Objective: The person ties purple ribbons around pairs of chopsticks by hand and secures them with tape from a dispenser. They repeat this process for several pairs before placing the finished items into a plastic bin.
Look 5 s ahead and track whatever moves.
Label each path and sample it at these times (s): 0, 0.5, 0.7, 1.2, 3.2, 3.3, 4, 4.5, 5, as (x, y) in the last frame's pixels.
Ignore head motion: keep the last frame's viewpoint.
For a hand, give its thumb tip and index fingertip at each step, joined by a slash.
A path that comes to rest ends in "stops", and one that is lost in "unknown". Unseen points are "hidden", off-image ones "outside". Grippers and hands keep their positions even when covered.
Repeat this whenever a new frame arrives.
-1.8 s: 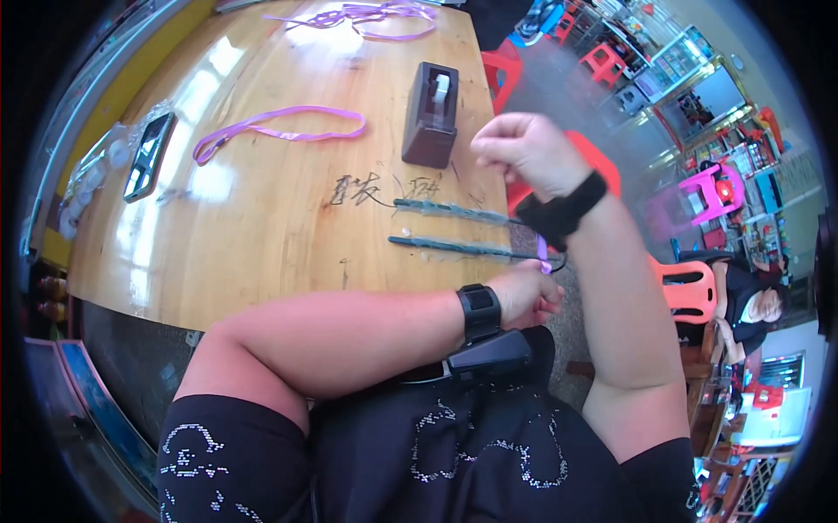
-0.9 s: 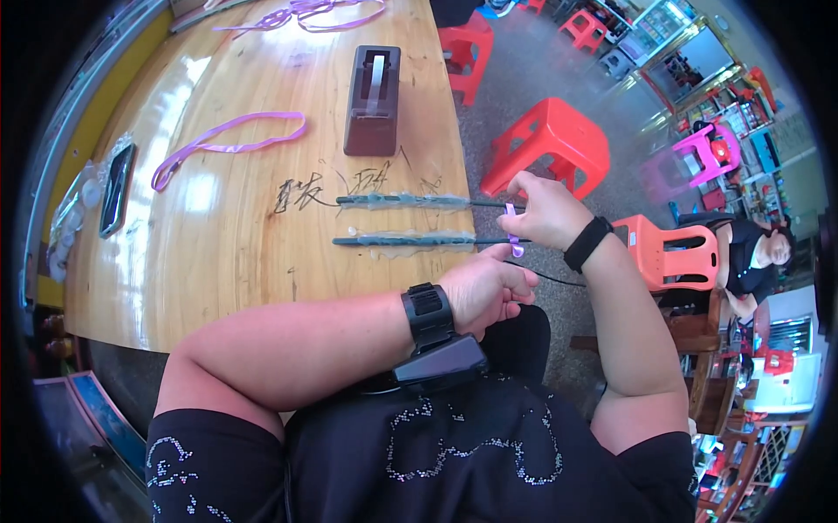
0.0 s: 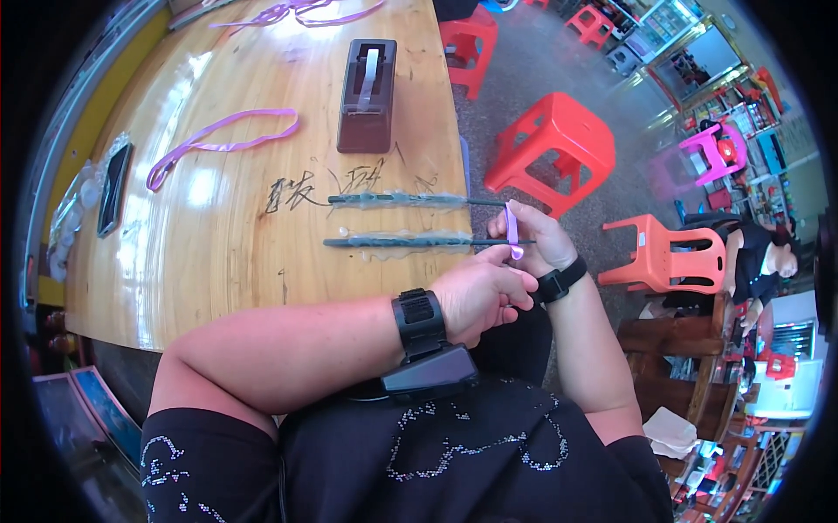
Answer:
purple ribbon: (217, 139) (217, 139) (217, 139) (217, 139) (217, 139) (217, 139) (191, 142) (650, 436) (630, 351)
left hand: (526, 290)/(528, 258) (528, 290)/(529, 260) (525, 293)/(527, 260) (527, 296)/(529, 260) (534, 359)/(547, 356) (535, 352)/(547, 349) (292, 151)/(286, 154) (633, 425)/(633, 418) (591, 369)/(583, 364)
right hand: (516, 202)/(503, 220) (524, 219)/(513, 222) (518, 223)/(507, 225) (527, 214)/(512, 218) (529, 309)/(520, 308) (530, 308)/(520, 308) (534, 308)/(523, 307) (605, 435)/(585, 346) (653, 312)/(642, 320)

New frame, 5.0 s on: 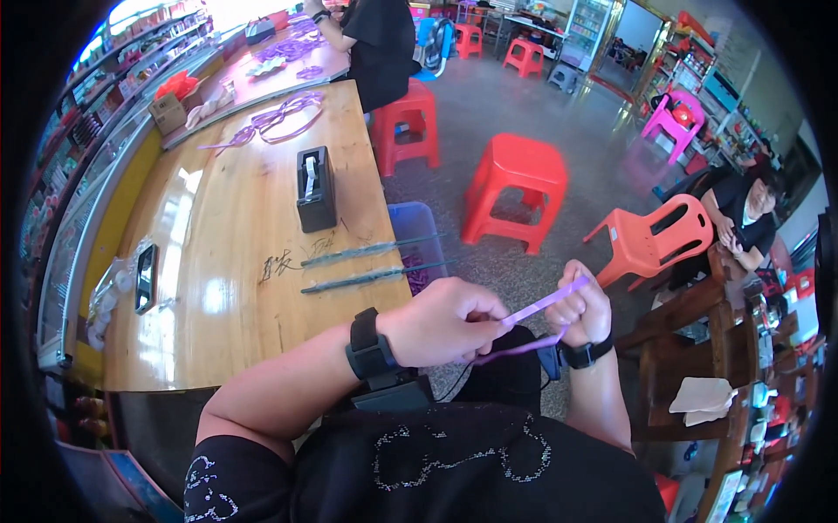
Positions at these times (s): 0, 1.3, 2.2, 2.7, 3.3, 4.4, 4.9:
purple ribbon: (540, 307) (512, 287) (423, 241) (428, 246) (418, 248) (427, 272) (420, 262)
left hand: (506, 332)/(505, 334) (434, 224)/(431, 216) (417, 233)/(424, 229) (416, 232)/(426, 229) (414, 240)/(429, 233) (423, 246)/(426, 237) (419, 240)/(427, 235)
right hand: (579, 276)/(570, 287) (518, 246)/(514, 251) (436, 255)/(426, 262) (460, 262)/(444, 265) (422, 269)/(417, 269) (445, 290)/(440, 299) (437, 274)/(424, 282)

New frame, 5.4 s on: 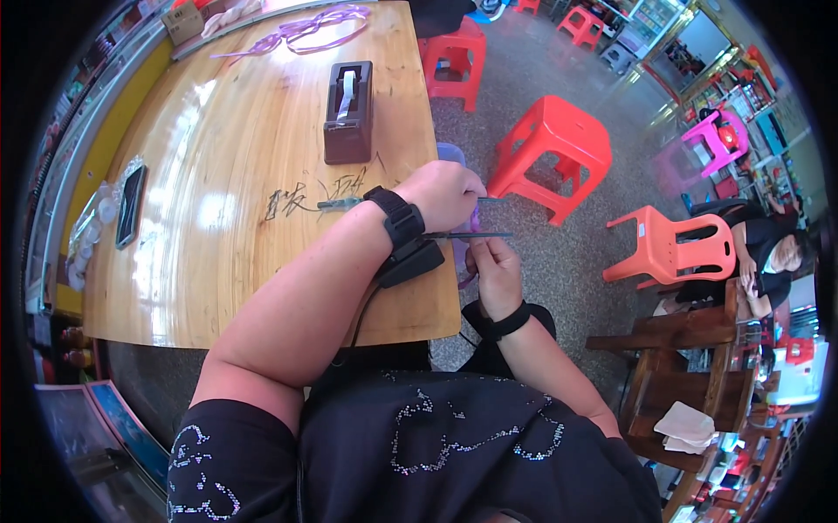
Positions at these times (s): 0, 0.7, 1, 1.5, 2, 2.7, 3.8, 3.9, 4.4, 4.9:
purple ribbon: (474, 226) (479, 228) (481, 226) (493, 250) (506, 177) (488, 199) (490, 200) (491, 198) (484, 210) (484, 217)
left hand: (470, 195)/(479, 194) (468, 195)/(483, 191) (466, 194)/(486, 190) (479, 239)/(496, 229) (502, 184)/(492, 191) (500, 164)/(494, 168) (480, 162)/(474, 153) (476, 169)/(471, 165) (472, 193)/(477, 190) (469, 194)/(477, 192)
right hand: (476, 239)/(464, 242) (483, 248)/(477, 249) (484, 251)/(480, 255) (505, 255)/(501, 261) (591, 200)/(582, 188) (499, 186)/(493, 189) (497, 176)/(491, 176) (493, 170)/(488, 170) (477, 173)/(473, 175) (492, 205)/(481, 193)

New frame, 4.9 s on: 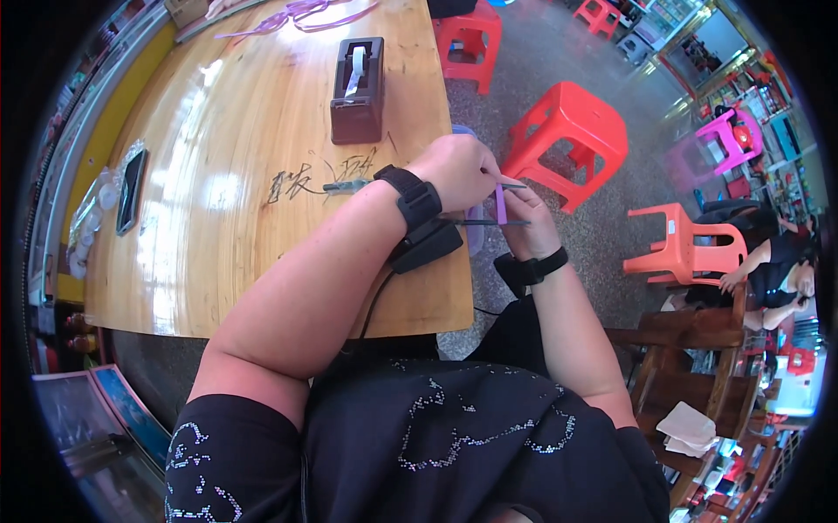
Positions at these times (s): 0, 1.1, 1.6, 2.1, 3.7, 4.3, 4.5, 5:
purple ribbon: (500, 204) (502, 205) (502, 205) (501, 205) (501, 221) (518, 254) (528, 246) (515, 185)
left hand: (485, 179)/(493, 177) (487, 182)/(493, 182) (487, 182)/(494, 180) (487, 182)/(495, 179) (485, 179)/(492, 177) (503, 221)/(513, 217) (513, 226)/(520, 220) (521, 182)/(513, 181)
right hand: (508, 192)/(497, 178) (482, 199)/(480, 189) (476, 203)/(478, 190) (474, 196)/(471, 186) (504, 238)/(496, 242) (523, 245)/(518, 256) (542, 228)/(536, 240) (568, 199)/(561, 180)

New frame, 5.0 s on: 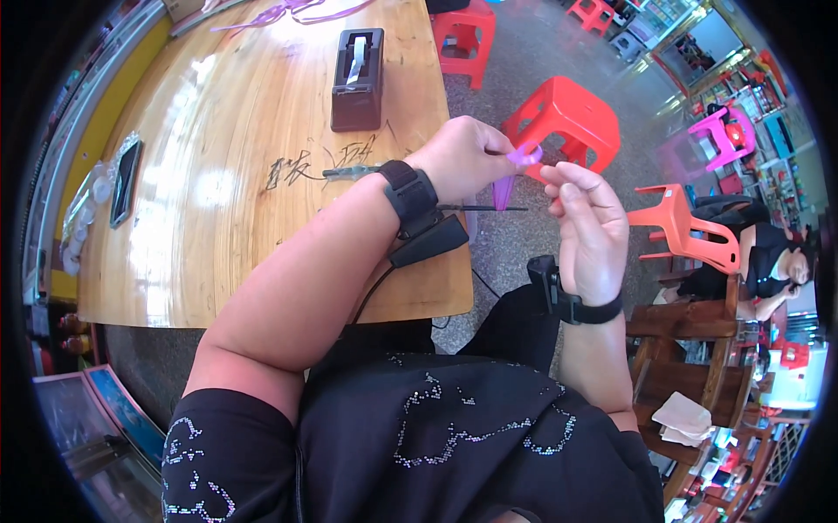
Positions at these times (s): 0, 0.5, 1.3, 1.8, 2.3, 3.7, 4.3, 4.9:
purple ribbon: (511, 173) (515, 177) (558, 233) (534, 243) (497, 220) (536, 234) (514, 164) (527, 175)
left hand: (517, 169)/(509, 168) (530, 166)/(526, 167) (554, 238)/(555, 228) (544, 224)/(548, 220) (493, 169)/(493, 164) (510, 226)/(514, 218) (525, 164)/(516, 165) (543, 168)/(536, 167)
right hand: (564, 185)/(557, 166) (516, 186)/(513, 180) (529, 225)/(525, 205) (517, 253)/(509, 249) (502, 272)/(494, 274) (555, 246)/(555, 232) (515, 184)/(516, 178) (518, 183)/(529, 189)

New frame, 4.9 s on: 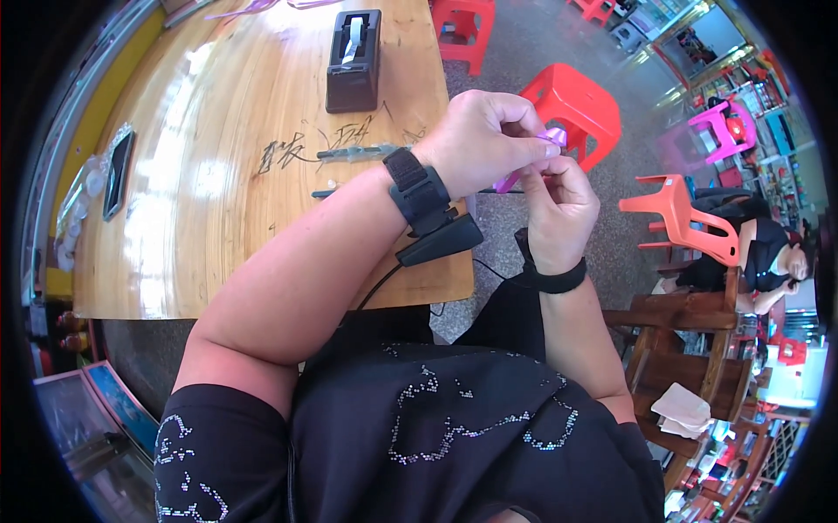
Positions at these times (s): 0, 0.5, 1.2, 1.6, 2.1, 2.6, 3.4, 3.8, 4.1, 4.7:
purple ribbon: (530, 157) (568, 181) (516, 221) (500, 196) (508, 194) (498, 155) (496, 158) (497, 176) stops
left hand: (547, 150)/(540, 149) (567, 183)/(552, 185) (539, 167)/(540, 165) (488, 153)/(493, 143) (489, 155)/(495, 146) (487, 139)/(483, 134) (493, 142)/(487, 138) (477, 152)/(486, 150) stops
right hand: (521, 166)/(532, 172) (528, 202)/(529, 196) (518, 237)/(516, 231) (503, 243)/(506, 240) (521, 214)/(525, 214) (497, 128)/(499, 127) (497, 127)/(500, 123) (502, 136)/(499, 133) (503, 166)/(493, 153) (494, 167)/(482, 156)

